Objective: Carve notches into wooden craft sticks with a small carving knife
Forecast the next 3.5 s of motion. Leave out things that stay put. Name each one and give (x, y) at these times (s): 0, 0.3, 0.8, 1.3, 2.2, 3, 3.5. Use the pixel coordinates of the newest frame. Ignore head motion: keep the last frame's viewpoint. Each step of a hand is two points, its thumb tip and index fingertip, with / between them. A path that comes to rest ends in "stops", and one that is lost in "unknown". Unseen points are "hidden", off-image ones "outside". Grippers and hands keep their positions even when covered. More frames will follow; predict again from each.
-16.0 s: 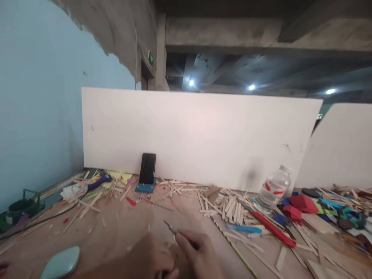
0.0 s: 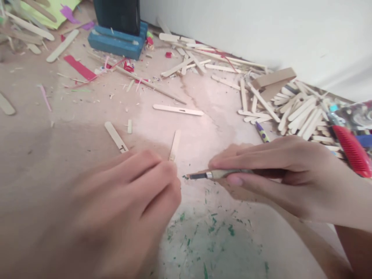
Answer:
small carving knife: (216, 174) (218, 165) (206, 167) (205, 167) (208, 164) (205, 170) (205, 171)
wooden craft stick: (173, 159) (185, 168) (181, 168) (180, 167) (182, 168) (181, 173) (181, 173)
left hand: (151, 188)/(170, 196) (150, 188)/(173, 190) (137, 183)/(148, 204) (134, 180)/(148, 203) (146, 173)/(160, 197) (144, 183)/(149, 201) (147, 180)/(152, 197)
right hand: (223, 186)/(209, 177) (223, 173)/(211, 165) (214, 181)/(196, 165) (212, 192)/(195, 168) (214, 175)/(203, 163) (216, 186)/(203, 171) (216, 183)/(200, 173)

